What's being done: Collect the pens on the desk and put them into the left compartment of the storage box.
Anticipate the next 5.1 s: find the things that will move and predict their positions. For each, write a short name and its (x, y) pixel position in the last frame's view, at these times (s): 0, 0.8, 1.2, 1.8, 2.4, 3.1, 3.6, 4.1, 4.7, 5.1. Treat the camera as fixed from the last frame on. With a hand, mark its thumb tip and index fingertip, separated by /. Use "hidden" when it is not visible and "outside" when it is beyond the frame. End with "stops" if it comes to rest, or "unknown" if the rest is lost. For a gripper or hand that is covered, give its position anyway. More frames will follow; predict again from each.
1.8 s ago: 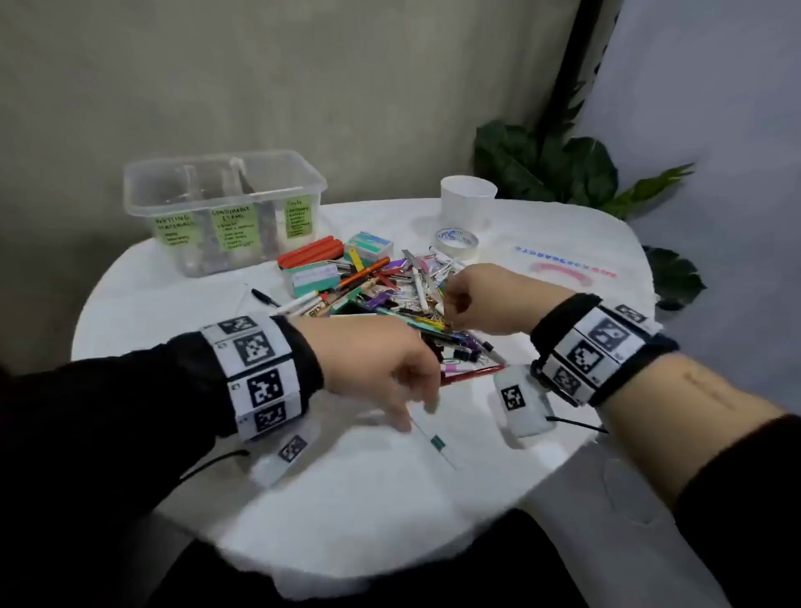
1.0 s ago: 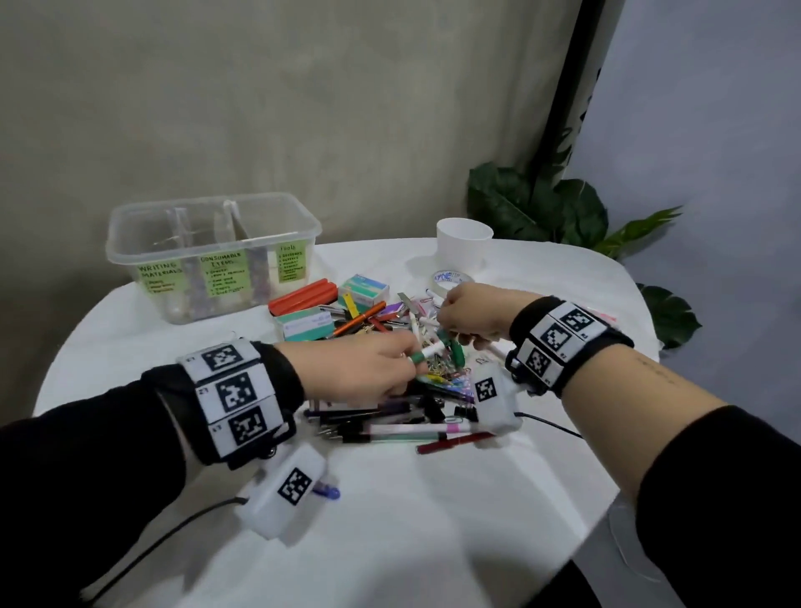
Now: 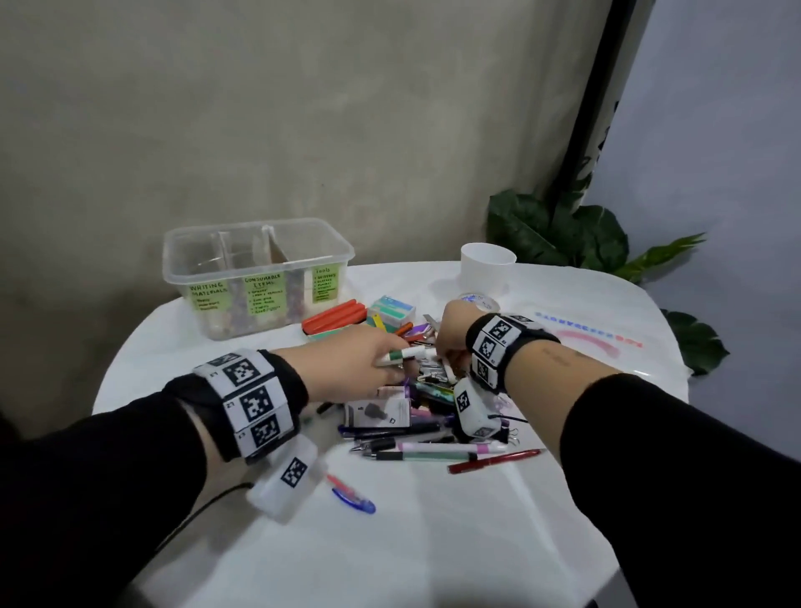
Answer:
bunch of white marker pens: (396, 357) (474, 431) (453, 354) (414, 332) (434, 322) (439, 342) (417, 306) (393, 300) (309, 241) (234, 207)
left hand: (405, 376)/(414, 376) (473, 470)/(459, 435) (469, 345)/(472, 363) (442, 305)/(438, 325) (450, 286)/(451, 313) (455, 320)/(463, 325) (431, 275)/(435, 295) (418, 274)/(418, 285) (305, 186)/(330, 217) (259, 169)/(261, 204)
right hand: (433, 355)/(448, 346) (523, 332)/(509, 339) (516, 342)/(513, 343) (514, 376)/(541, 377) (464, 319)/(475, 326) (484, 343)/(492, 347) (454, 326)/(469, 326) (489, 318)/(500, 309) (335, 208)/(350, 232) (268, 198)/(215, 222)

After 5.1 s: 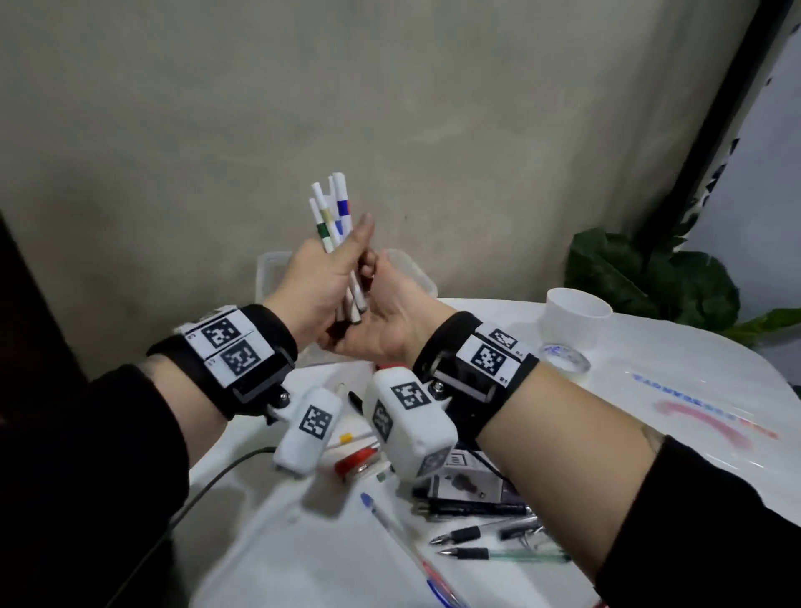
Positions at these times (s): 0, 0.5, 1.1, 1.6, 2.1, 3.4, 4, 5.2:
bunch of white marker pens: (340, 251) (273, 257) hidden hidden hidden hidden hidden hidden
bunch of red, blue, purple and white pens: hidden (369, 453) (369, 453) (369, 453) (369, 453) (372, 454) (452, 326) (476, 411)
small purple and white box: (464, 478) (464, 478) (464, 478) (464, 478) (464, 478) (464, 478) (464, 478) (443, 400)
left hand: (368, 213)/(365, 249) (295, 269)/(294, 268) (305, 286)/(298, 291) (347, 362)/(329, 365) (323, 460)/(307, 440) (383, 459)/(362, 446) (432, 314)/(425, 320) (445, 419)/(431, 376)
right hand: (369, 240)/(319, 263) (344, 292)/(361, 301) (343, 296)/(357, 310) (377, 381)/(371, 376) (381, 439)/(377, 423) (456, 432)/(463, 423) (466, 355)/(473, 350) (511, 484)/(533, 461)

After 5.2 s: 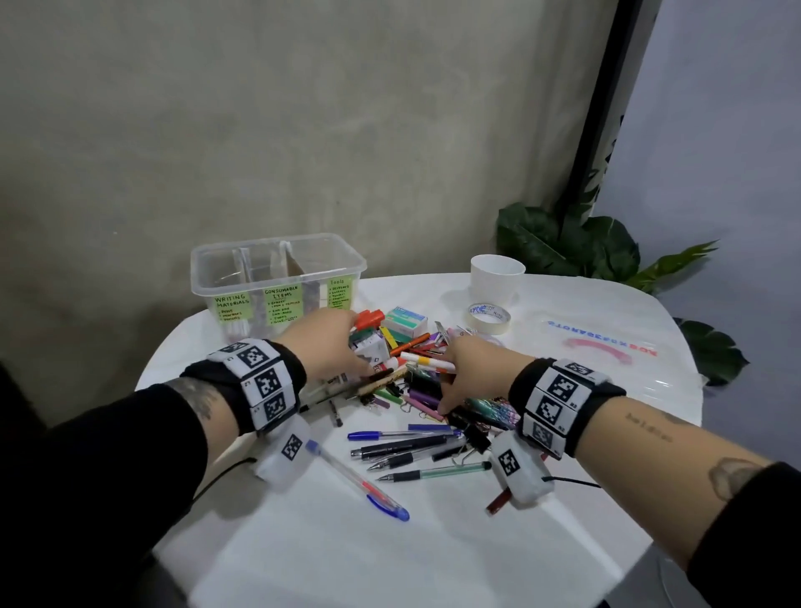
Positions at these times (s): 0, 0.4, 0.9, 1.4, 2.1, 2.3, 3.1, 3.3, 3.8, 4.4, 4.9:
bunch of red, blue, purple and white pens: (407, 361) (405, 385) (405, 340) (374, 304) (367, 421) (358, 445) (331, 325) (321, 364) (293, 282) (328, 355) (310, 309)
small purple and white box: (370, 349) (368, 355) (363, 365) (358, 377) stops
left hand: (376, 367)/(363, 335) (382, 436)/(377, 415) (394, 377)/(385, 373) (370, 281)/(377, 309) (347, 483)/(351, 447) (337, 477)/(339, 456) (305, 366)/(298, 359) (295, 408)/(281, 395) (307, 310)/(295, 311) (311, 382)/(314, 363) (301, 336)/(286, 339)
right hand: (438, 413)/(454, 392) (440, 355)/(451, 351) (409, 342)/(426, 360) (361, 328)/(371, 348) (395, 479)/(410, 454) (392, 504)/(407, 477) (341, 343)/(365, 341) (351, 405)/(356, 382) (311, 324)/(324, 323) (346, 374)/(351, 370) (353, 340)/(355, 334)

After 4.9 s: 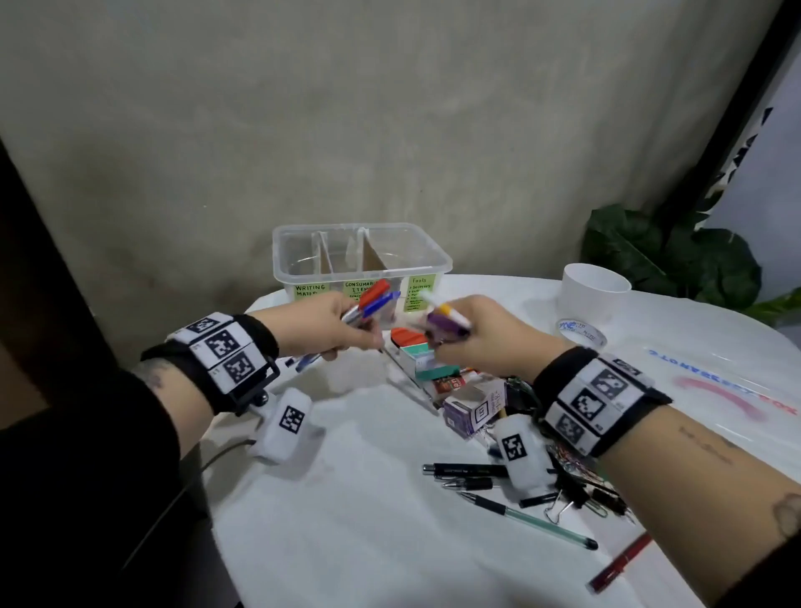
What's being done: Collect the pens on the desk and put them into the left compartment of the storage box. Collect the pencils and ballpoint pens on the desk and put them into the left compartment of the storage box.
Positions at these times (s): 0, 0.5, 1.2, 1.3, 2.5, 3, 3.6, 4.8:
bunch of red, blue, purple and white pens: (394, 311) (399, 305) (383, 322) (375, 324) (339, 184) (310, 229) (308, 243) (321, 286)
left hand: (384, 341)/(368, 342) (380, 250)/(387, 288) (435, 292)/(412, 311) (422, 296)/(403, 314) (382, 196)/(367, 223) (328, 244)/(323, 247) (325, 249)/(317, 249) (511, 395)/(508, 371)
right hand: (441, 354)/(446, 349) (411, 312)/(394, 299) (407, 342)/(393, 347) (397, 344)/(389, 347) (399, 226)/(369, 249) (374, 263)/(385, 286) (373, 262)/(388, 290) (514, 434)/(508, 428)

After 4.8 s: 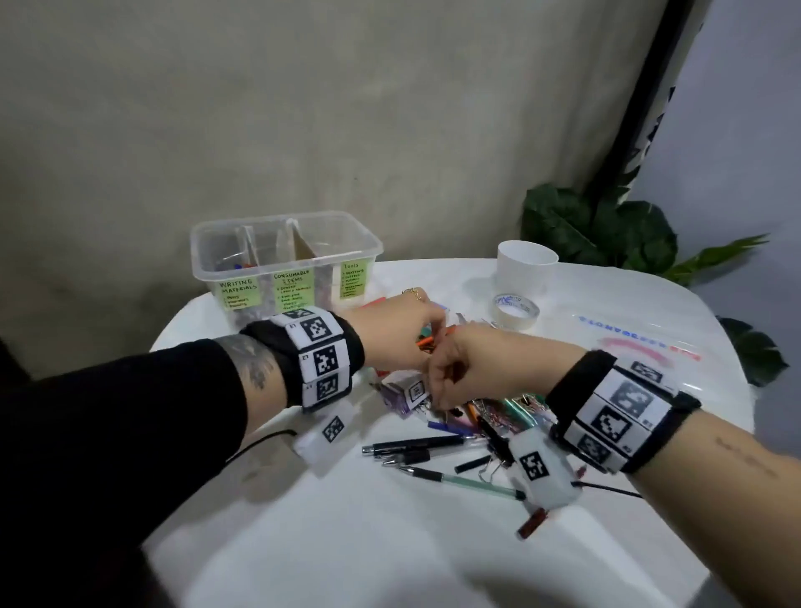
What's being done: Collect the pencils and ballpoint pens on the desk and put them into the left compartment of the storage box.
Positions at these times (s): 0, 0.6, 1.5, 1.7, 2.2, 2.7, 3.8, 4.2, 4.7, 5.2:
bunch of black and colored ballpoint pens: (419, 454) (410, 441) (535, 363) (495, 391) (509, 358) (567, 444) (491, 319) (495, 336) (519, 325) (528, 329)
small purple and white box: (405, 391) (326, 392) (314, 381) stops
left hand: (441, 368)/(439, 346) (357, 386)/(370, 369) (446, 474)/(434, 458) (434, 457)/(427, 455) (534, 377)/(507, 347) (534, 526)/(532, 508) (487, 405)/(489, 391) (478, 372)/(459, 371) (450, 309)/(429, 314) (450, 318)/(429, 330)
right hand: (445, 404)/(439, 399) (420, 433)/(416, 425) (530, 337)/(524, 347) (469, 410)/(468, 404) (516, 386)/(504, 375) (589, 508)/(588, 487) (483, 340)/(507, 343) (496, 331)/(506, 345) (524, 359)/(542, 363) (524, 351)/(538, 375)

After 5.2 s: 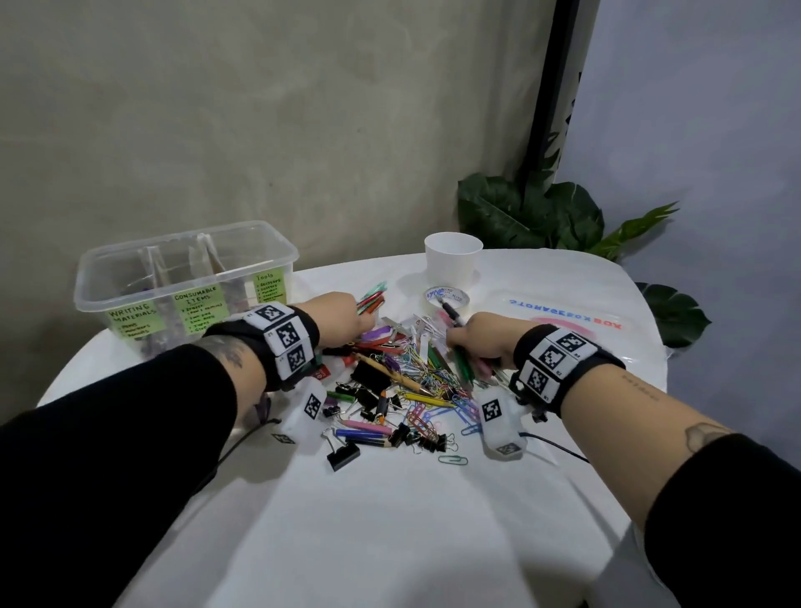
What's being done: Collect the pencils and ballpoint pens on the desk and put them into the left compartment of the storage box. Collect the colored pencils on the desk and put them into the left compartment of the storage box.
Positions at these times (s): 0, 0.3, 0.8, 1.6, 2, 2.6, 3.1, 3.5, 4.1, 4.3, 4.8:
bunch of black and colored ballpoint pens: (451, 320) (430, 309) (399, 333) (321, 281) (288, 284) (266, 275) (100, 197) hidden hidden hidden (116, 305)
left hand: (370, 318)/(351, 333) (372, 343)/(365, 337) (373, 369)/(354, 357) (358, 261)/(343, 295) (304, 263)/(317, 283) (300, 263)/(291, 264) (156, 203)/(155, 222) (153, 277)/(143, 279) (162, 285)/(148, 289) (194, 236)/(184, 214) (345, 393)/(352, 391)
right hand: (449, 342)/(465, 364) (419, 318)/(426, 320) (405, 364)/(432, 347) (320, 318)/(318, 318) (296, 328)/(290, 305) (328, 302)/(279, 308) (218, 264)/(206, 259) (195, 287)/(202, 280) (202, 285)/(193, 277) (241, 271)/(240, 265) (382, 418)/(369, 418)

